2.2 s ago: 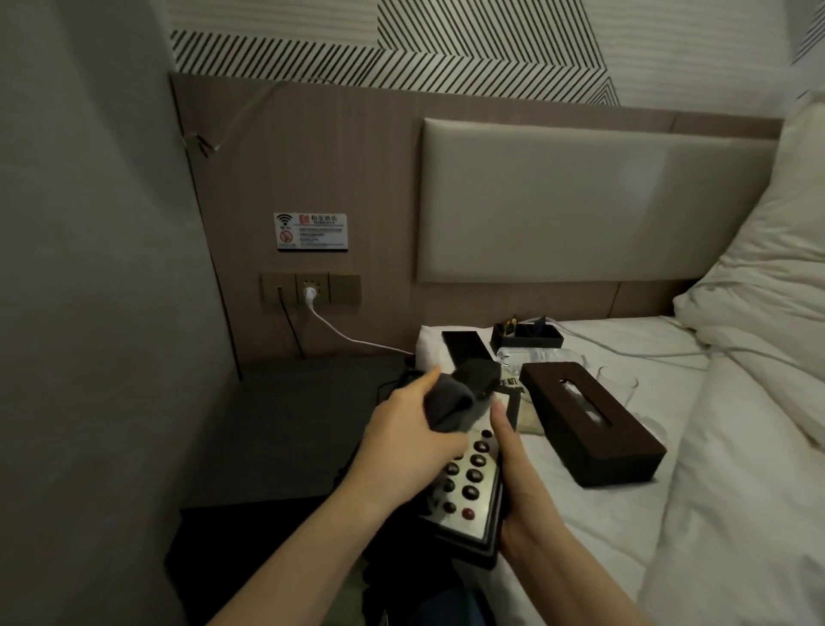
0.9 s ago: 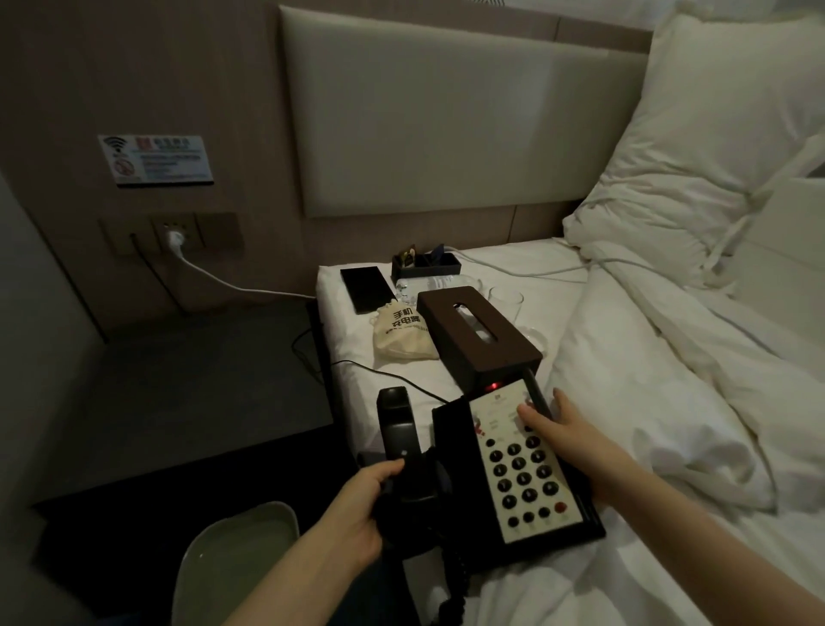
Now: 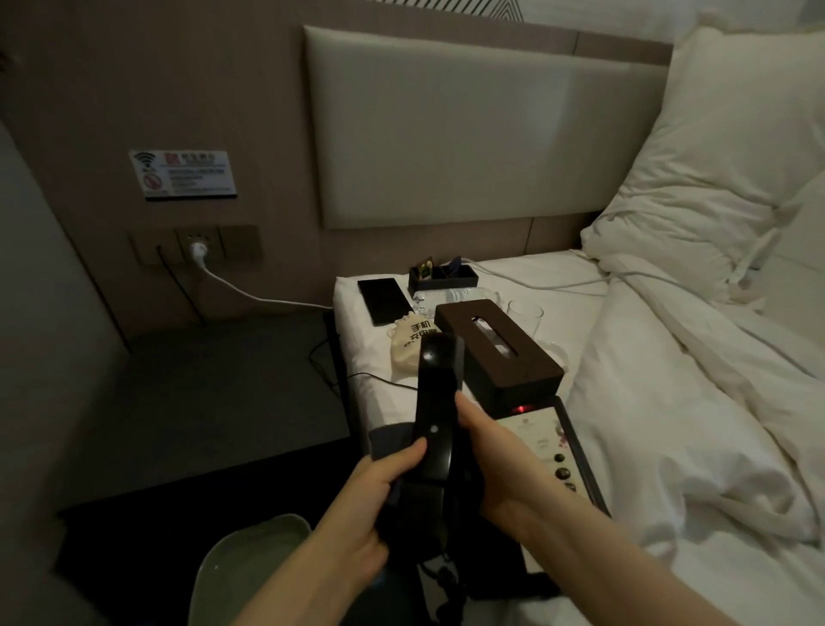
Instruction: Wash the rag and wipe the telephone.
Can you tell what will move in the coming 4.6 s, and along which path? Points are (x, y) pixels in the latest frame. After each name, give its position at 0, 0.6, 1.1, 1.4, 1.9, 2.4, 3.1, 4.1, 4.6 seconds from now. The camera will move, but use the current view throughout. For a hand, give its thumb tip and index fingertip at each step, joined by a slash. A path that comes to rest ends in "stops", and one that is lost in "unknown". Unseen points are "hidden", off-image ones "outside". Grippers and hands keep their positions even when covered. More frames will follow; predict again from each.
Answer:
black telephone handset: (436, 439) (445, 406) (406, 426) (424, 417) (383, 375) (402, 366) (412, 342) (417, 360) (402, 392)
dark gray rag: (393, 465) (346, 380) (397, 361) (397, 380) (367, 349) (380, 396) (390, 365) (382, 329) (359, 352)
left hand: (432, 448)/(449, 449) (286, 326)/(370, 329) (412, 353)/(411, 337) (408, 373)/(410, 369) (375, 326)/(370, 328) (387, 379)/(402, 377) (403, 373)/(393, 331) (372, 304)/(398, 293) (351, 318)/(385, 320)
right hand: (447, 393)/(416, 426) (448, 363)/(424, 365) (408, 382)/(384, 374) (410, 383)/(399, 342) (404, 363)/(353, 411) (446, 339)/(378, 386) (392, 330)/(401, 322) (432, 330)/(429, 322) (399, 356)/(397, 345)

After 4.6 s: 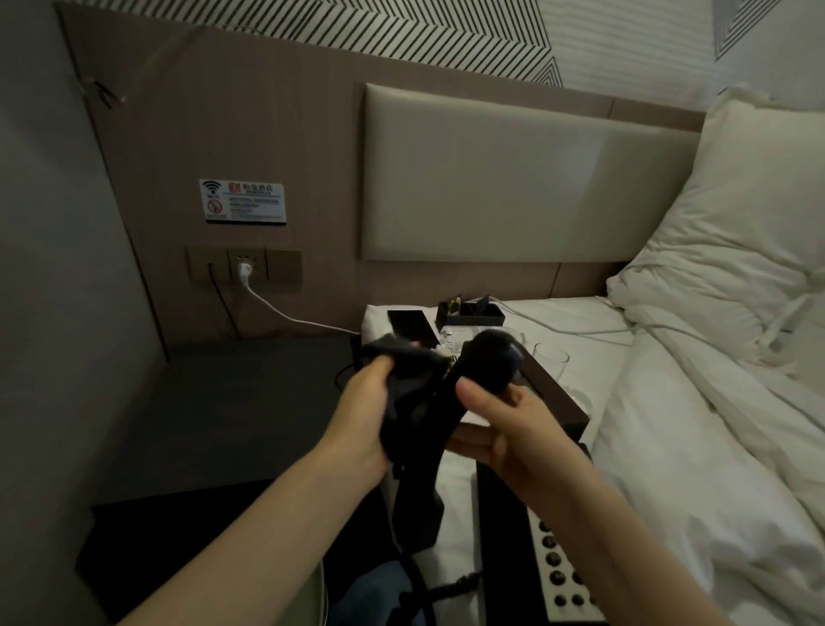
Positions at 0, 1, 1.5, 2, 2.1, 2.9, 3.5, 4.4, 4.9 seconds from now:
black telephone base with keypad: (541, 542) (541, 542) (541, 542) (541, 542) (541, 542) (596, 559) (571, 535) (384, 427) (342, 338)
black telephone handset: (445, 426) (500, 513) (501, 525) (496, 521) (498, 521) (502, 528) (496, 513) (370, 406) (341, 370)
dark gray rag: (406, 385) (468, 552) (480, 563) (475, 559) (477, 557) (481, 560) (486, 554) (359, 426) (332, 378)
left hand: (401, 352)/(433, 357) (492, 542)/(495, 528) (499, 549)/(501, 532) (494, 545)/(493, 530) (495, 547)/(491, 529) (508, 543)/(511, 555) (518, 531)/(512, 532) (387, 393)/(397, 406) (351, 322)/(381, 355)
right hand: (449, 393)/(441, 381) (490, 464)/(497, 468) (503, 470)/(509, 464) (505, 499)/(506, 456) (508, 498)/(507, 457) (572, 473)/(585, 476) (541, 464)/(547, 440) (411, 408)/(441, 305) (438, 462)/(339, 416)

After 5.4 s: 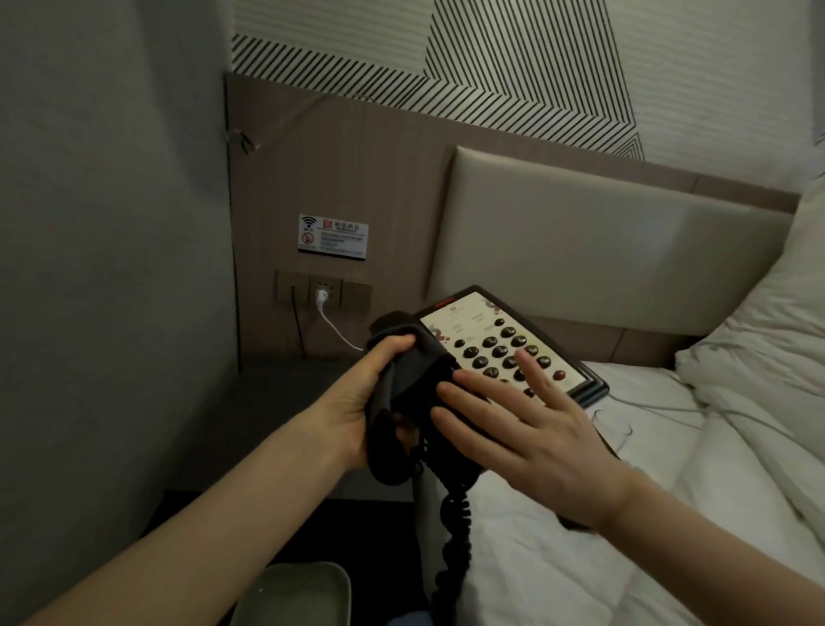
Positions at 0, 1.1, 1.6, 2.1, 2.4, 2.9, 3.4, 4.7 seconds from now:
black telephone base with keypad: (490, 364) (475, 319) (494, 396) (437, 453) (426, 454) (416, 452) (411, 468) (420, 469)
black telephone handset: (428, 394) (513, 285) hidden hidden hidden hidden hidden hidden
dark gray rag: (400, 400) (380, 365) (414, 340) (421, 359) (448, 365) (424, 357) (414, 388) (379, 411)
left hand: (425, 338)/(451, 369) (408, 296)/(432, 327) (437, 280)/(446, 286) (448, 319)/(427, 333) (459, 308)/(465, 334) (434, 300)/(449, 310) (437, 328)/(425, 345) (394, 359)/(383, 353)
right hand: (483, 412)/(441, 392) (500, 359)/(552, 298) (524, 395)/(507, 376) (488, 442)/(470, 424) (473, 439)/(463, 422) (473, 430)/(458, 419) (465, 444)/(450, 433) (469, 445)/(455, 432)

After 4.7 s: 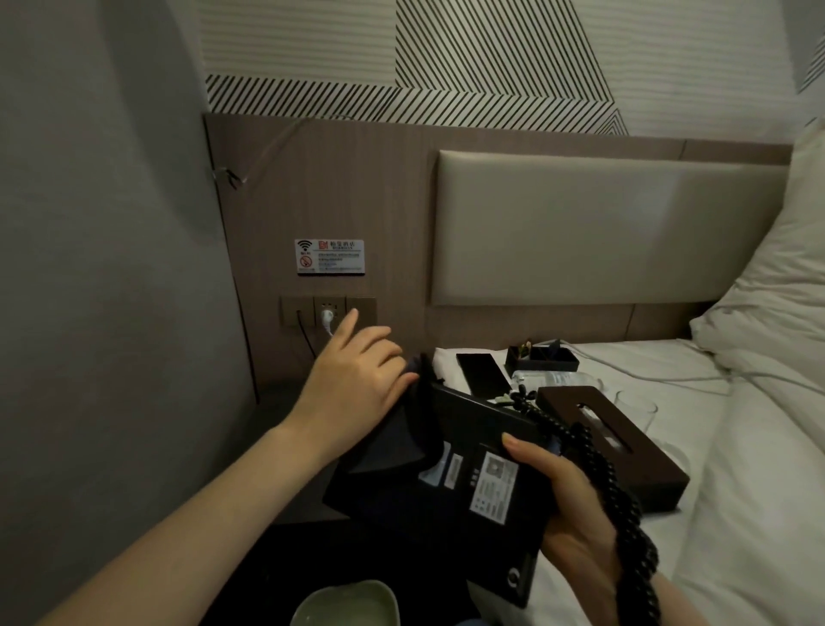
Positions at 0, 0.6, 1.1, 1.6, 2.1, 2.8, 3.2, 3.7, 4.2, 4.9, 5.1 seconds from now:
black telephone base with keypad: (449, 480) (455, 483) (449, 483) (486, 446) (467, 443) (452, 395) (423, 385) (411, 386) (424, 422) (419, 440) (434, 438)
dark gray rag: (400, 426) (402, 394) (426, 420) (426, 403) (375, 438) (374, 426) (349, 409) (339, 369) (357, 371) (385, 350) (395, 363)
left hand: (407, 373)/(395, 368) (403, 340)/(390, 364) (455, 374)/(440, 349) (426, 447)/(420, 401) (379, 407)/(358, 375) (402, 399)/(418, 391) (388, 387)/(387, 375) (382, 363)/(380, 363) (400, 373)/(385, 369) (421, 349)/(372, 326) (441, 393)/(428, 344)
right hand: (493, 449)/(478, 437) (503, 453)/(491, 452) (499, 448)/(479, 451) (519, 425)/(501, 417) (508, 427)/(502, 417) (497, 389)/(498, 379) (525, 392)/(510, 369) (524, 354)/(474, 382) (461, 421)/(461, 418) (460, 429)/(459, 427) (462, 426)/(463, 428)

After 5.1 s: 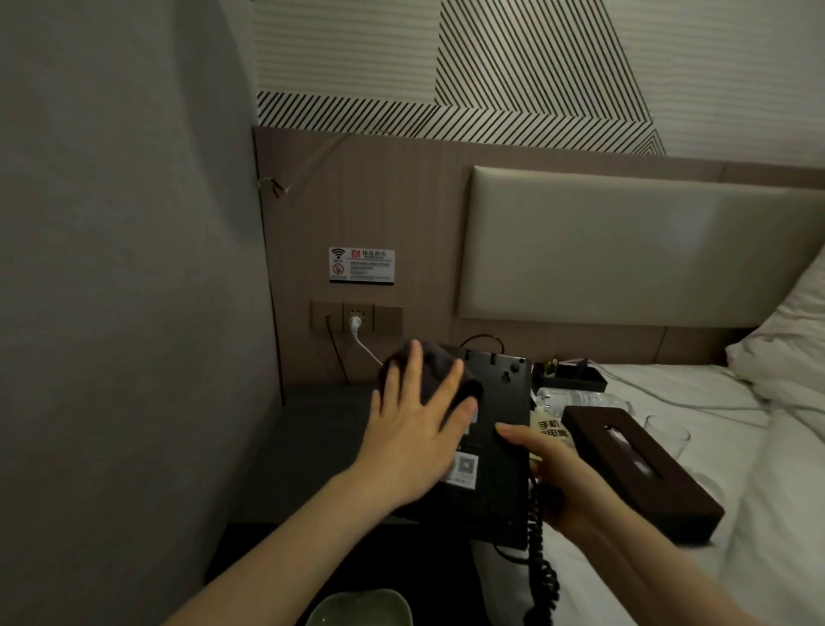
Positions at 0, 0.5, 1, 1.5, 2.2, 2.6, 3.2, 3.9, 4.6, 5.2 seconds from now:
black telephone base with keypad: (464, 448) (446, 457) (455, 458) (478, 447) (466, 422) (462, 398) (447, 421) (420, 345) (430, 318) (470, 417)
dark gray rag: (432, 372) (443, 374) (475, 375) (444, 428) (401, 405) (403, 415) (349, 450) (386, 452) (365, 417) (388, 442)
left hand: (476, 404)/(463, 355) (446, 361)/(435, 333) (485, 396)/(498, 352) (453, 459)/(467, 411) (395, 395)/(396, 362) (425, 440)/(414, 393) (331, 423)/(360, 407) (447, 428)/(440, 405) (420, 401)/(391, 341) (393, 441)/(420, 404)
right hand: (494, 438)/(492, 440) (483, 452)/(483, 440) (474, 449)/(476, 439) (492, 445)/(486, 446) (490, 427)/(489, 427) (466, 406)/(468, 421) (474, 437)/(465, 439) (458, 374)/(450, 363) (478, 294)/(451, 297) (494, 398)/(481, 399)

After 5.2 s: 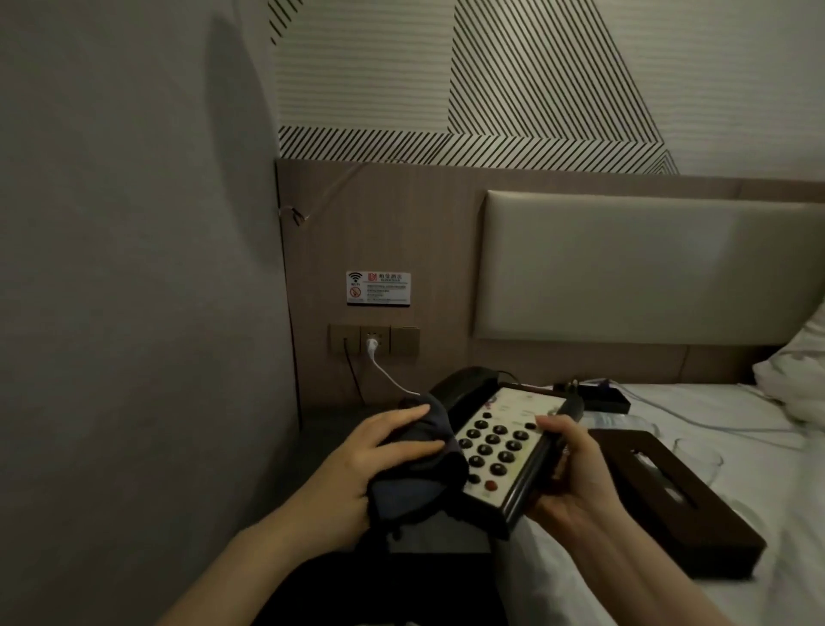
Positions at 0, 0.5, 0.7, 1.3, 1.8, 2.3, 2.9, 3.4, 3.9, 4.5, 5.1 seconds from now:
black telephone base with keypad: (496, 445) (505, 478) (507, 479) (389, 428) (358, 414) (341, 397) (339, 404) (347, 404) (340, 418) (340, 423) (335, 425)
black telephone handset: (445, 400) (448, 445) (445, 447) (345, 418) (322, 408) (312, 395) (312, 401) (321, 401) (313, 417) stops
dark gray rag: (415, 471) (335, 457) (347, 507) (316, 479) hidden hidden hidden hidden hidden hidden hidden
thin black telephone cable: hidden hidden hidden hidden hidden (392, 417) (406, 397) (407, 391) (398, 410) (406, 400) (406, 400)
left hand: (420, 469)/(446, 432) (336, 426)/(328, 411) (362, 456)/(373, 420) (353, 408)/(364, 428) (330, 399)/(339, 416) (318, 388)/(327, 400) (314, 394)/(324, 405) (321, 395)/(331, 404) (317, 406)/(324, 416) (322, 406)/(322, 422) (318, 412)/(312, 425)
right hand: (521, 425)/(506, 425) (548, 449)/(522, 443) (547, 444)/(513, 440) (415, 400)/(400, 406) (381, 384)/(368, 407) (409, 421)/(414, 418) (448, 391)/(448, 388) (424, 373)/(429, 366) (431, 403)/(434, 378) (358, 407)/(351, 415) (353, 414)/(345, 418)

